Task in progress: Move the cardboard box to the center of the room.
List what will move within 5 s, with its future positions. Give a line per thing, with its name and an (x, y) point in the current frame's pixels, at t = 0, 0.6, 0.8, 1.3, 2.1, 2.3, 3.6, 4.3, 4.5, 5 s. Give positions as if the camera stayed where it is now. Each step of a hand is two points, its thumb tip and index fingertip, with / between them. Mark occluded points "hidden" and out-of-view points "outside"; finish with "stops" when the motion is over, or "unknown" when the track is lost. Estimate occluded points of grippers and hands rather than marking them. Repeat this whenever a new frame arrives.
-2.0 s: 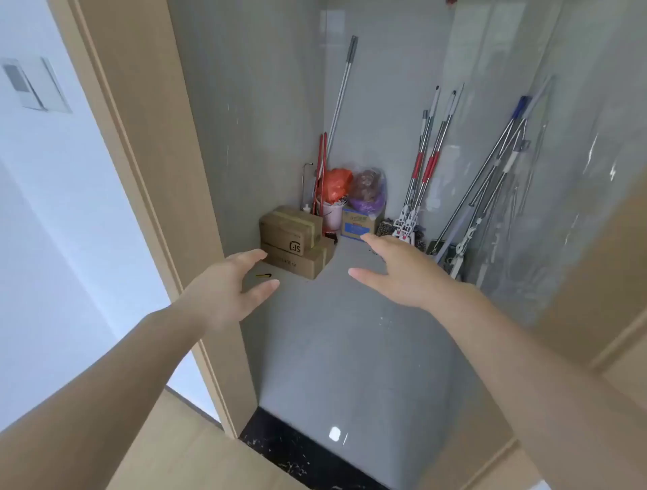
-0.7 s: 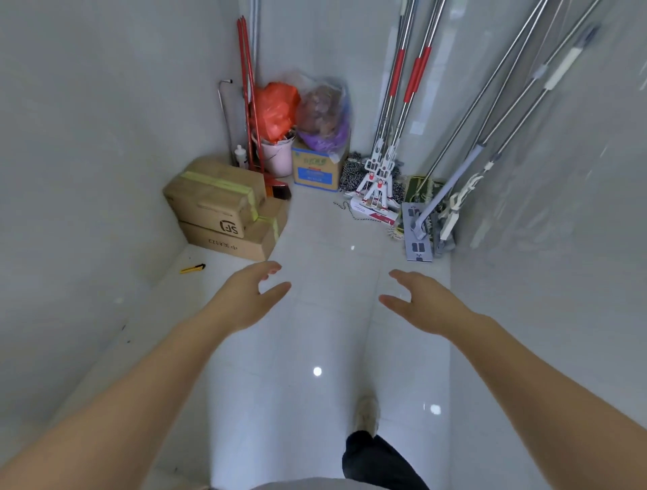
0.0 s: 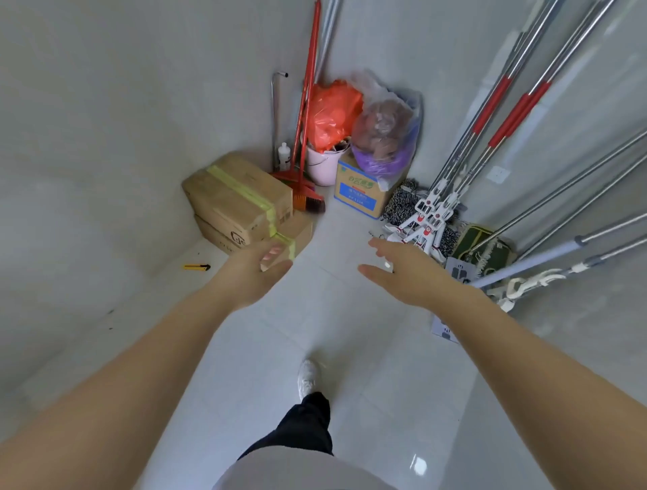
brown cardboard box with yellow tape: (238, 198) (238, 198) (238, 198) (238, 198) (238, 198) (238, 198) (260, 213) (255, 219) (253, 230) (250, 284)
left hand: (287, 260)/(285, 245) (318, 144)/(314, 141) (326, 129)/(319, 128) (297, 127)/(287, 128) (244, 157)/(235, 162) (244, 169)/(231, 174) (273, 218)/(263, 231) (269, 224)/(261, 238) (268, 235)/(261, 249) (272, 297)/(265, 317)
right hand: (361, 265)/(369, 237) (391, 160)/(393, 152) (385, 132)/(385, 129) (327, 100)/(320, 99) (243, 140)/(234, 139) (234, 157)/(226, 153) (235, 188)/(229, 177) (232, 189)/(223, 177) (228, 198)/(215, 185) (222, 250)/(206, 234)

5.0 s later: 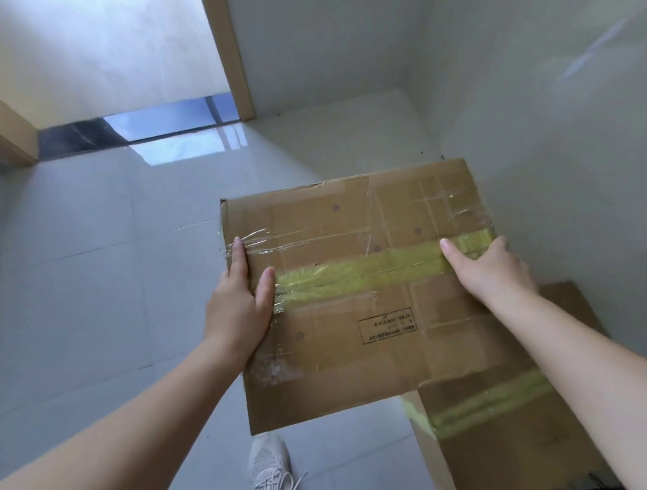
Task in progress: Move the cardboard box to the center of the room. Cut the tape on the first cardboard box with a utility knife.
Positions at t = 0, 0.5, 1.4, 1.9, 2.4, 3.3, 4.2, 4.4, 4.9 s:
brown cardboard box with yellow tape: (369, 286) (281, 240) (232, 248) (189, 244) stops
yellow utility knife: (463, 256) (463, 256) (463, 256) (463, 256) (463, 256) (451, 265) (302, 219) (297, 220) (297, 215)
left hand: (268, 267)/(235, 231) (145, 215)/(108, 188) (127, 249)/(106, 236) (235, 224)/(229, 207) (354, 238)/(354, 225) (362, 250)/(368, 229) (272, 251)/(271, 248) (266, 257)/(268, 256) (266, 262)/(272, 254)
right hand: (444, 238)/(505, 233) (315, 174)/(363, 155) (236, 226)/(263, 205) (268, 223)/(288, 213) (386, 233)/(405, 229) (452, 269)/(462, 267) (307, 229)/(297, 221) (299, 225)/(293, 218) (298, 217)/(292, 219)

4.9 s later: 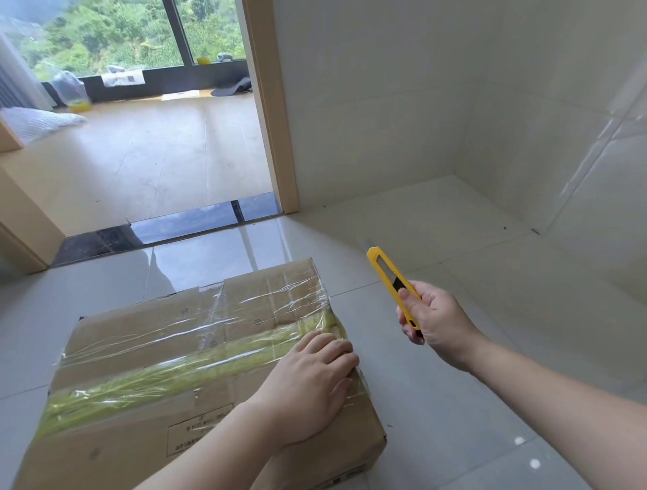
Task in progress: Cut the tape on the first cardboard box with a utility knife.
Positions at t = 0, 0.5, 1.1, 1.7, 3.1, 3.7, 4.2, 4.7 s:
yellow utility knife: (395, 290) (398, 289) (357, 311) (361, 317) (407, 371) (412, 380) (413, 399) (436, 403)
left hand: (349, 380)/(356, 365) (348, 383)/(355, 371) (323, 327)/(305, 292) (325, 333)/(302, 300) (315, 331)/(302, 298) (347, 354)/(337, 324) (369, 482)/(363, 420) (366, 448)/(350, 379)
right hand: (398, 291)/(388, 297) (402, 288)/(392, 298) (362, 301)/(350, 296) (364, 311)/(352, 311) (392, 356)/(378, 362) (394, 361)/(376, 355) (393, 378)/(382, 384) (417, 388)/(399, 384)

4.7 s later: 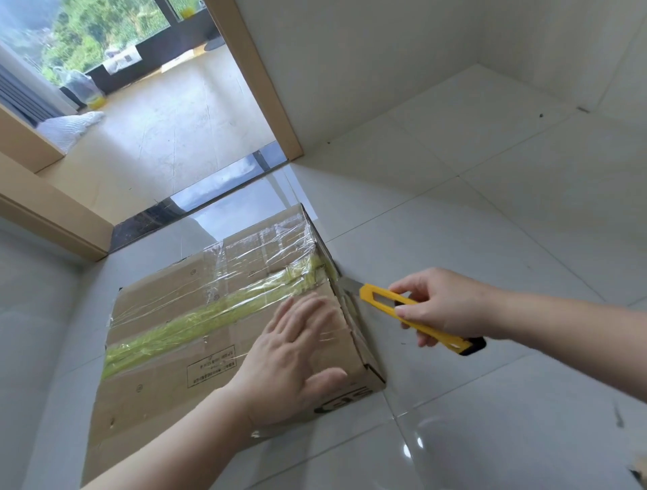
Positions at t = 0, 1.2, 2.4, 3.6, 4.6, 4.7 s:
brown cardboard box with yellow tape: (228, 333) (228, 333) (228, 333) (247, 306) (257, 300) (261, 297)
yellow utility knife: (417, 318) (410, 290) (387, 262) (322, 273) (317, 265) (330, 258)
left hand: (345, 363)/(333, 307) (355, 372)/(365, 335) (344, 369)/(354, 323) (178, 275)/(156, 275) (186, 298)/(160, 283) (196, 303)/(170, 283)
right hand: (397, 307)/(383, 305) (416, 290)/(379, 273) (378, 266)/(371, 241) (323, 307)/(318, 263) (302, 261)/(300, 255) (313, 254)/(316, 248)

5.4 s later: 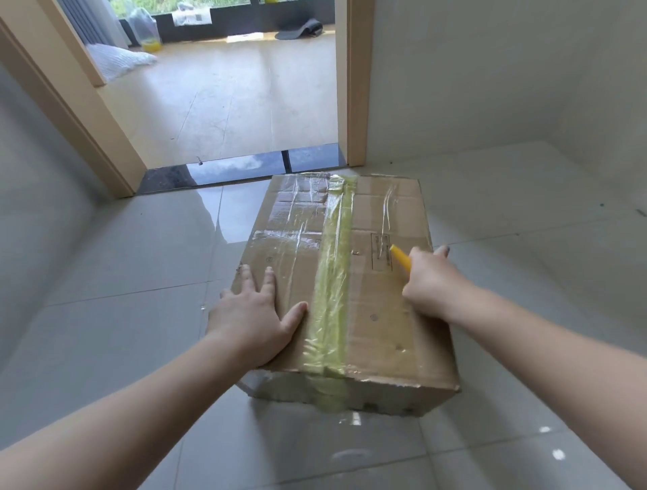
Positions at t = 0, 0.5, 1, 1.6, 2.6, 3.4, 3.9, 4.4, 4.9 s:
brown cardboard box with yellow tape: (339, 285) (380, 284) (428, 261) (449, 265) (449, 265) (449, 265) (449, 265) (449, 265) (434, 268)
yellow utility knife: (408, 265) (482, 273) (613, 329) (601, 346) (592, 387) (567, 414) outside outside (637, 375)
left hand: (305, 301)/(271, 260) (379, 382)/(347, 289) (482, 383)/(438, 292) (490, 391)/(449, 316) (473, 343)/(467, 306) (474, 342)/(468, 304) (468, 340)/(472, 301) (468, 325)/(465, 291) (506, 348)/(493, 353)
right hand: (423, 282)/(417, 265) (491, 289)/(480, 280) (593, 300)/(598, 312) (599, 322)/(586, 314) (574, 355)/(554, 337) (548, 378)/(524, 346) (523, 443)/(500, 412) (575, 474)/(554, 447) (615, 355)/(601, 341)

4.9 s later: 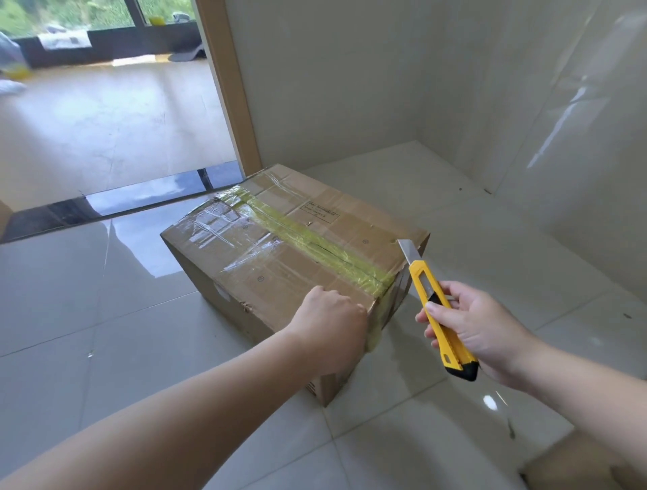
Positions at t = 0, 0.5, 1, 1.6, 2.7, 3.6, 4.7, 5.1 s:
brown cardboard box with yellow tape: (298, 263) (321, 299) (339, 319) (336, 308) stops
yellow utility knife: (441, 317) (399, 296) (356, 282) (336, 268) (260, 227) (249, 220) (281, 248) (298, 261)
left hand: (357, 320)/(348, 327) (357, 438)/(346, 435) (279, 278)/(278, 264) (263, 255)/(256, 230) (235, 220)/(234, 224) (232, 215)/(236, 222) (233, 216)/(234, 223) (235, 218)/(235, 216)
right hand: (426, 306)/(418, 296) (383, 287)/(375, 275) (344, 275)/(332, 261) (330, 272)/(321, 267) (270, 236)/(268, 236) (258, 226)/(256, 226) (292, 255)/(289, 255) (306, 266)/(300, 257)

